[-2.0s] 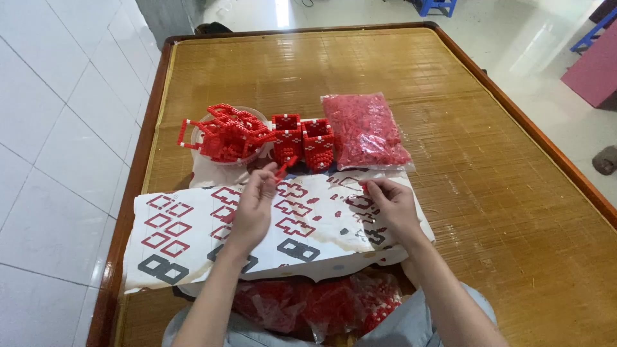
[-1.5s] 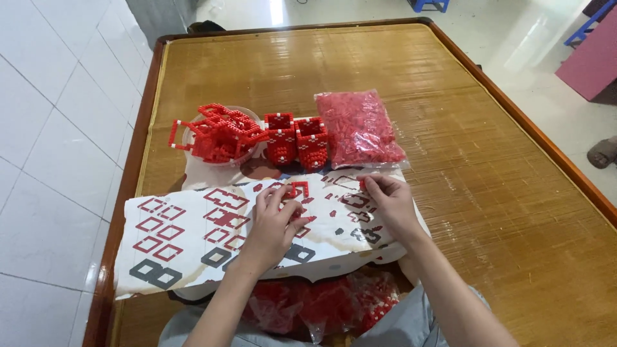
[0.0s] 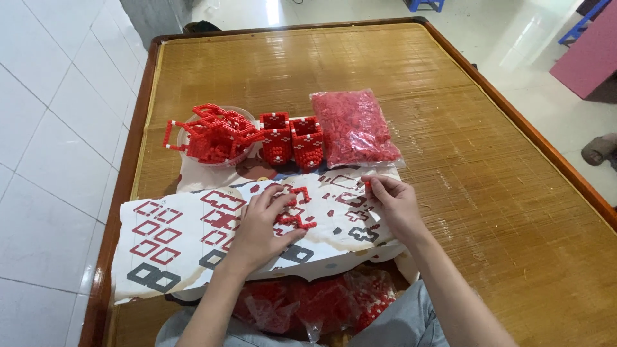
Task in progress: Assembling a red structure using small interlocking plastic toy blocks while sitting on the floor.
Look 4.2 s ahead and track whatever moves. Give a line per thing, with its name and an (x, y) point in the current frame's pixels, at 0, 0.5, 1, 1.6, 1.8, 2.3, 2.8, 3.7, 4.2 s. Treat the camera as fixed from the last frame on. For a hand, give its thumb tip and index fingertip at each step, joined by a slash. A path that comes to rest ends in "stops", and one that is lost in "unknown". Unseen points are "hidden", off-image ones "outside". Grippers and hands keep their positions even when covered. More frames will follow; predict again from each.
red zigzag block frame: (296, 207) (293, 208) (296, 211) (297, 211) (298, 210) (305, 215) (310, 220) (314, 214) (319, 216)
left hand: (307, 230)/(296, 197) (302, 231)/(286, 192) (297, 226)/(291, 197) (297, 227)/(292, 201) (298, 226)/(292, 202) (305, 230)/(298, 211) (293, 219)/(299, 206) (312, 232)/(299, 211) (316, 240)/(304, 215)

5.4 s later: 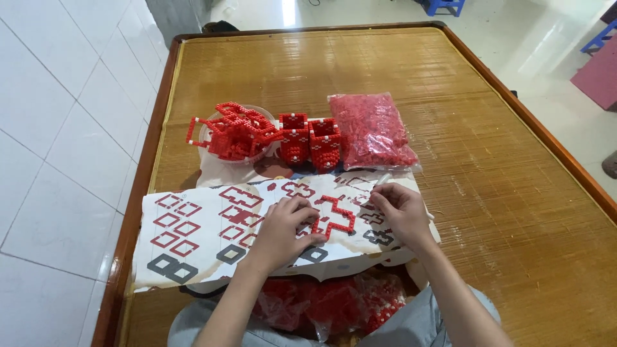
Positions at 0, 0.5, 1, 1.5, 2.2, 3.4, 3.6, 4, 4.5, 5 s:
red zigzag block frame: (334, 217) (342, 216) (351, 213) stops
left hand: (328, 236)/(319, 217) (350, 243)/(331, 225) (353, 221)/(351, 207) (350, 216)/(350, 208) stops
right hand: (372, 196)/(369, 192) (366, 201)/(362, 192) (362, 208)/(360, 200) stops

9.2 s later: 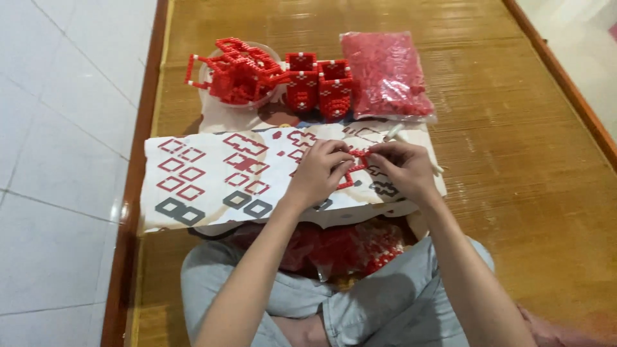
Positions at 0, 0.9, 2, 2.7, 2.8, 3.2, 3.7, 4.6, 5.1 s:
small red block: (366, 156) (366, 155) (370, 153) (370, 154) (372, 153) (372, 155) (374, 151) stops
left hand: (352, 164)/(352, 162) (352, 162)/(355, 157) (350, 163)/(354, 153) (349, 160)/(354, 152) (352, 161)/(355, 154) (357, 168)/(354, 160) (343, 167)/(357, 152) (349, 164)/(349, 153) (348, 176)/(365, 167)
right hand: (370, 156)/(367, 148) (371, 155)/(368, 148) (373, 156)/(371, 146) (373, 158)/(370, 148) (374, 158)/(372, 149) (375, 157)/(372, 149) (377, 153)/(375, 143) stops

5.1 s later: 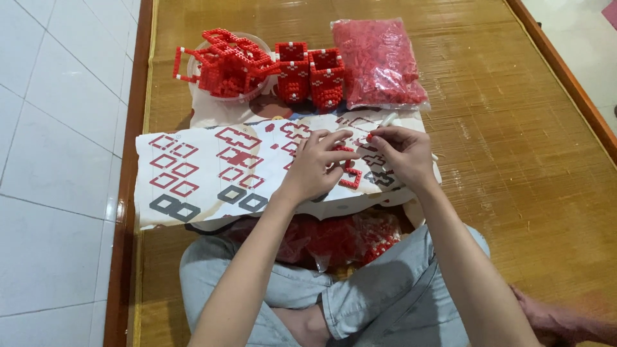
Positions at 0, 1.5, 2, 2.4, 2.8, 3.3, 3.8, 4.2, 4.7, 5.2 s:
red zigzag block frame: (349, 167) (343, 153) (336, 154) (334, 160) (336, 164) (344, 159) (349, 150) (346, 162) (341, 167) (346, 161)
small red block: (369, 138) (374, 134) (388, 125) (405, 116) (405, 126) (407, 130) (401, 134) stops
left hand: (342, 167)/(359, 157) (338, 156)/(331, 121) (331, 157)/(334, 127) (330, 149)/(335, 136) (331, 145)/(335, 137) (333, 149)/(333, 143) (333, 150)/(331, 148) (332, 149)/(333, 143) (334, 148)/(339, 142) (335, 151)/(335, 148)
right hand: (372, 139)/(370, 131) (376, 136)/(375, 127) (389, 127)/(387, 119) (409, 116)/(406, 106) (407, 127)/(405, 119) (411, 132)/(410, 123) (404, 135)/(405, 126) stops

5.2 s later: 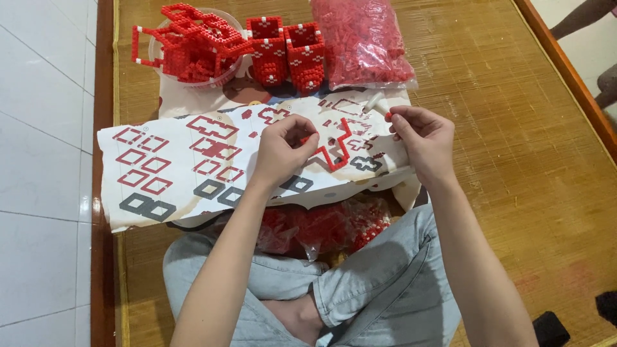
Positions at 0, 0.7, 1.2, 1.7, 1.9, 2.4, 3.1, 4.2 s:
red zigzag block frame: (331, 147) (338, 150) (338, 151) (341, 151) (344, 151) (345, 151) (333, 155) (339, 152)
small red block: (389, 117) (384, 119) (382, 120) (384, 106) (385, 106) (396, 110) (331, 141) hidden
small white mallet: (382, 110) (382, 110) (382, 110) (382, 110) (382, 110) (382, 110) (382, 110) (384, 92)
left hand: (318, 137)/(318, 133) (324, 142)/(323, 141) (320, 132)/(322, 134) (322, 143)/(330, 139) (332, 153)/(335, 143) (338, 162)/(337, 151) (334, 143)/(335, 133) (328, 140)/(332, 137)
right hand: (394, 117)/(392, 107) (388, 119)/(386, 110) (387, 120)/(385, 111) (385, 109)/(386, 97) (386, 107)/(387, 95) (396, 111)/(398, 104) (334, 147)/(339, 131) (390, 103)/(388, 96)

